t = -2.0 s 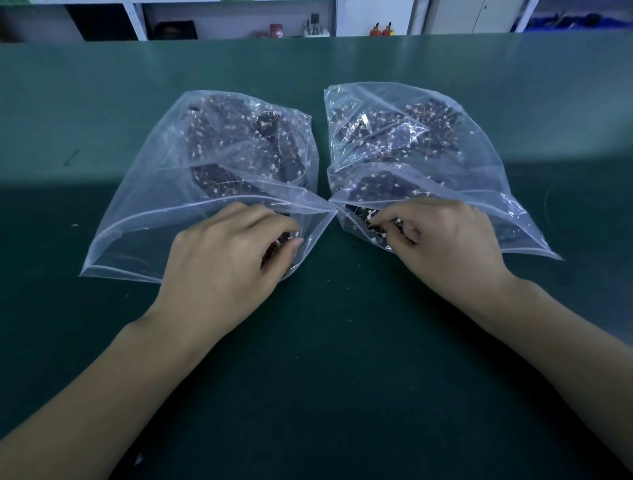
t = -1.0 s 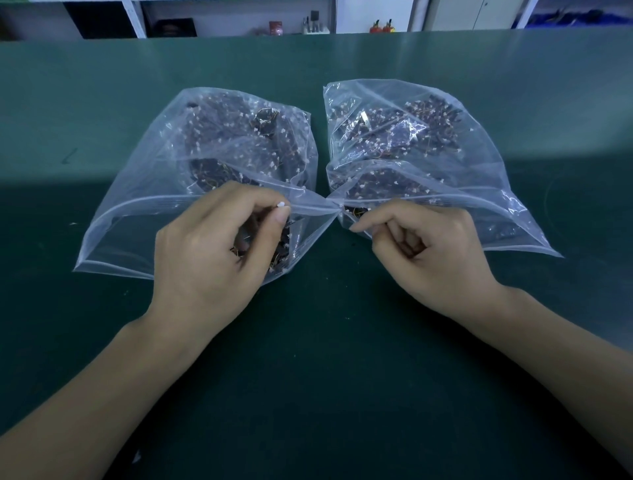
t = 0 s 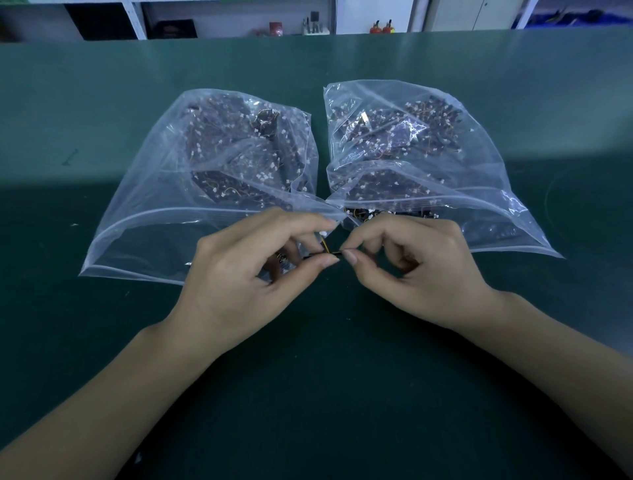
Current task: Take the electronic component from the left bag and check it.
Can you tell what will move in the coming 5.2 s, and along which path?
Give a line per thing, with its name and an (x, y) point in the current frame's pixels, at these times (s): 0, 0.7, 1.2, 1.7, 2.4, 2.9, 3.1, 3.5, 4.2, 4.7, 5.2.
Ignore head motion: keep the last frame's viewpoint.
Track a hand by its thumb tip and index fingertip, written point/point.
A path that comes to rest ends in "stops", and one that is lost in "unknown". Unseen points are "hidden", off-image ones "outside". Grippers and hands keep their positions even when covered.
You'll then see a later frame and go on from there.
small black circuit board with wire and white connector: (331, 252) (331, 249) (332, 252) (334, 256) (380, 209) hidden hidden hidden hidden hidden hidden
small black circuit board with wire and white connector: hidden hidden hidden hidden hidden hidden hidden hidden hidden (324, 260) (333, 246)
left hand: (326, 249)/(321, 222) (322, 248)/(320, 216) (322, 248)/(313, 231) (326, 253)/(315, 249) (291, 220)/(274, 247) (289, 242)/(278, 242) (286, 241)/(273, 245) (271, 240)/(272, 235) (268, 210)/(265, 217) (312, 241)/(312, 246) (317, 242)/(312, 243)
right hand: (352, 248)/(349, 249) (348, 244)/(344, 240) (349, 245)/(346, 244) (345, 252)/(342, 241) (389, 220)/(394, 222) (391, 217)/(379, 211) (392, 214)/(374, 213) (386, 220)/(368, 221) (371, 230)/(354, 224) (335, 268)/(336, 234) (353, 241)/(355, 240)

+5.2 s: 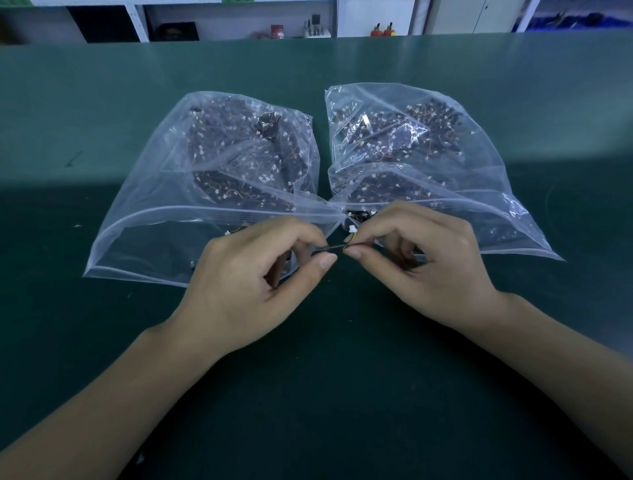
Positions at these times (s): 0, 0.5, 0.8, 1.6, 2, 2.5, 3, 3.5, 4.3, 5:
small black circuit board with wire and white connector: (334, 247) (336, 252) (336, 253) (339, 259) (371, 213) (379, 218) hidden hidden hidden hidden
left hand: (319, 244)/(314, 245) (313, 242)/(311, 254) (315, 243)/(311, 256) (324, 249)/(319, 254) (304, 226)/(274, 262) (296, 247)/(280, 243) (290, 246)/(281, 249) (290, 239)/(279, 243) (338, 262)/(331, 251) (330, 258)/(330, 234)
right hand: (355, 243)/(357, 242) (351, 248)/(355, 249) (350, 250)/(353, 251) (348, 256)/(347, 246) (377, 219)/(385, 224) (394, 221)/(387, 222) (388, 217)/(377, 213) (389, 219)/(376, 219) (341, 257)/(336, 239) (348, 256)/(346, 255)

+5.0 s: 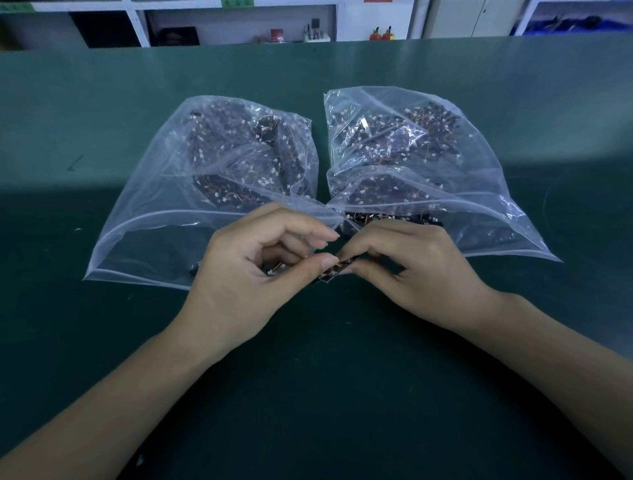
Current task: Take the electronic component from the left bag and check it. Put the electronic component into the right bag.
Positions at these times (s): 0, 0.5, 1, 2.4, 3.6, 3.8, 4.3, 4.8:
small black circuit board with wire and white connector: (340, 265) (335, 262) (334, 253) (337, 250) (371, 227) hidden hidden hidden
small black circuit board with wire and white connector: (327, 277) (330, 282) (333, 288) (333, 288) (338, 275) (341, 262) (335, 256) (334, 253)
left hand: (328, 261)/(328, 237) (328, 263)/(323, 257) (319, 252)/(313, 252) (318, 250)/(318, 249) (328, 269)/(333, 266) (319, 251)/(323, 255) (323, 252)/(321, 248) (323, 249)/(324, 240)
right hand: (346, 258)/(345, 257) (346, 263)/(346, 258) (349, 252)/(346, 247) (354, 249)/(353, 244) (384, 224)/(372, 223) (360, 246)/(348, 248) (351, 250)/(347, 247) (351, 252)/(349, 248)

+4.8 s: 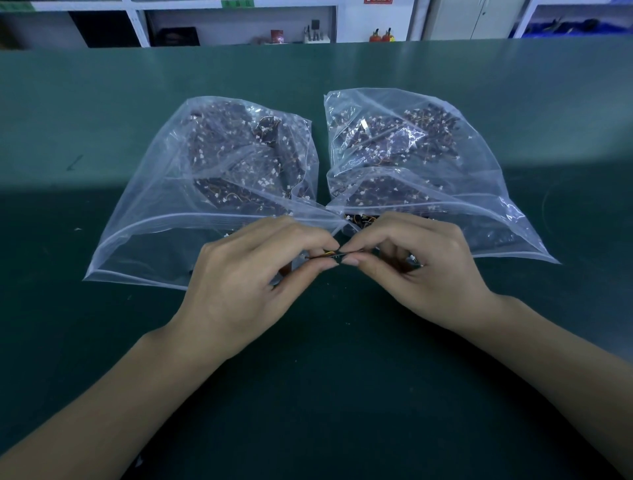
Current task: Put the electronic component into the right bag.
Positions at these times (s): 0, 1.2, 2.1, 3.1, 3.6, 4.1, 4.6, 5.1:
small black circuit board with wire and white connector: (334, 254) (332, 264) (380, 225) hidden hidden hidden hidden hidden
left hand: (324, 250)/(324, 241) (332, 259)/(319, 258) (284, 250)/(280, 243) (278, 228)/(302, 216) (320, 246)/(329, 233) (326, 251)/(339, 245) (323, 252)/(327, 250) (319, 249)/(323, 241)
right hand: (351, 254)/(349, 249) (347, 262)/(338, 255) (393, 224)/(387, 219) (363, 237)/(353, 228) (352, 248)/(346, 235) (351, 248)/(346, 245) (351, 247)/(346, 249) (355, 249)/(355, 244)

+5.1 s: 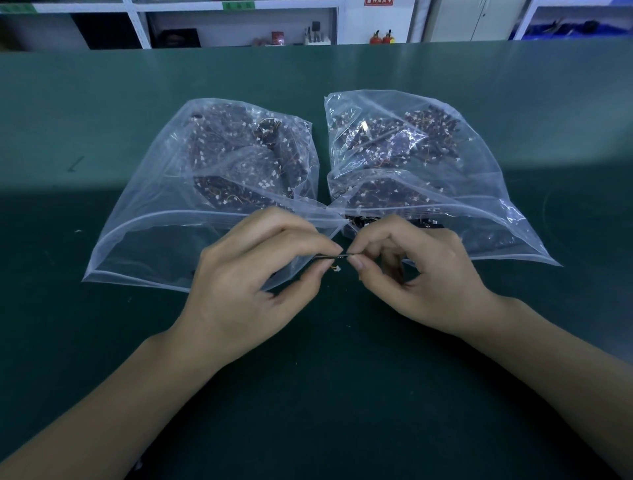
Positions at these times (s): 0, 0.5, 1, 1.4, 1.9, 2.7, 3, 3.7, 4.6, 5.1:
small black circuit board with wire and white connector: (335, 257) (339, 257) (339, 257) (339, 259) (355, 239) (389, 227) hidden hidden hidden hidden
left hand: (319, 251)/(323, 244) (314, 249)/(323, 246) (315, 252)/(326, 249) (315, 254)/(328, 252) (316, 243)/(300, 257) (283, 257)/(285, 242) (274, 256)/(281, 248) (284, 248)/(281, 249) (324, 261)/(324, 250) (324, 259)/(319, 256)
right hand: (356, 251)/(355, 247) (356, 251)/(355, 247) (354, 252)/(354, 248) (354, 256)/(354, 251) (369, 241)/(368, 243) (398, 223)/(406, 227) (394, 223)/(394, 213) (386, 231)/(377, 229) (354, 245)/(357, 251) (352, 251)/(350, 252)

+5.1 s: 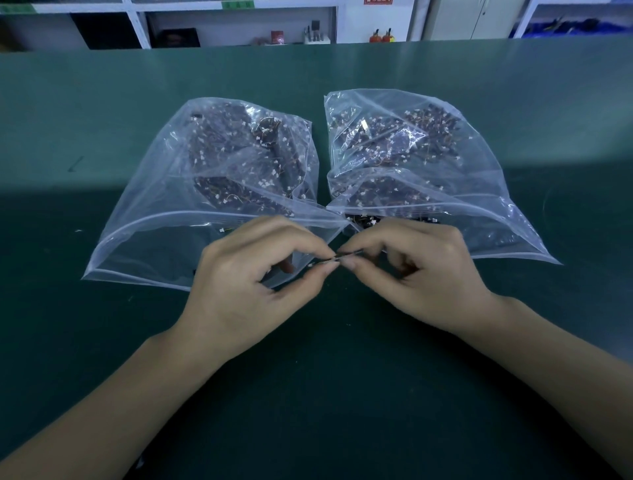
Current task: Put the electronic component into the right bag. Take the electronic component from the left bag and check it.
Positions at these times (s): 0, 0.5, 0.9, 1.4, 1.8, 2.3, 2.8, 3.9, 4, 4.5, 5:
small black circuit board with wire and white connector: (338, 257) (339, 254) (338, 255) (337, 256) (375, 240) (385, 221) hidden hidden hidden hidden hidden
left hand: (324, 258)/(319, 255) (319, 252)/(314, 253) (319, 254)/(314, 254) (319, 254)/(316, 254) (314, 242)/(296, 261) (283, 253)/(279, 244) (273, 250)/(281, 244) (295, 232)/(319, 230) (300, 240)/(326, 240) (313, 242)/(317, 239) (312, 240)/(304, 253)
right hand: (352, 250)/(350, 250) (357, 248)/(357, 245) (355, 250)/(356, 247) (352, 256)/(354, 246) (383, 233)/(385, 237) (394, 224)/(398, 228) (407, 214)/(381, 201) (351, 248)/(349, 224) (353, 246)/(349, 226) (359, 248)/(356, 242) (359, 249)/(352, 249)

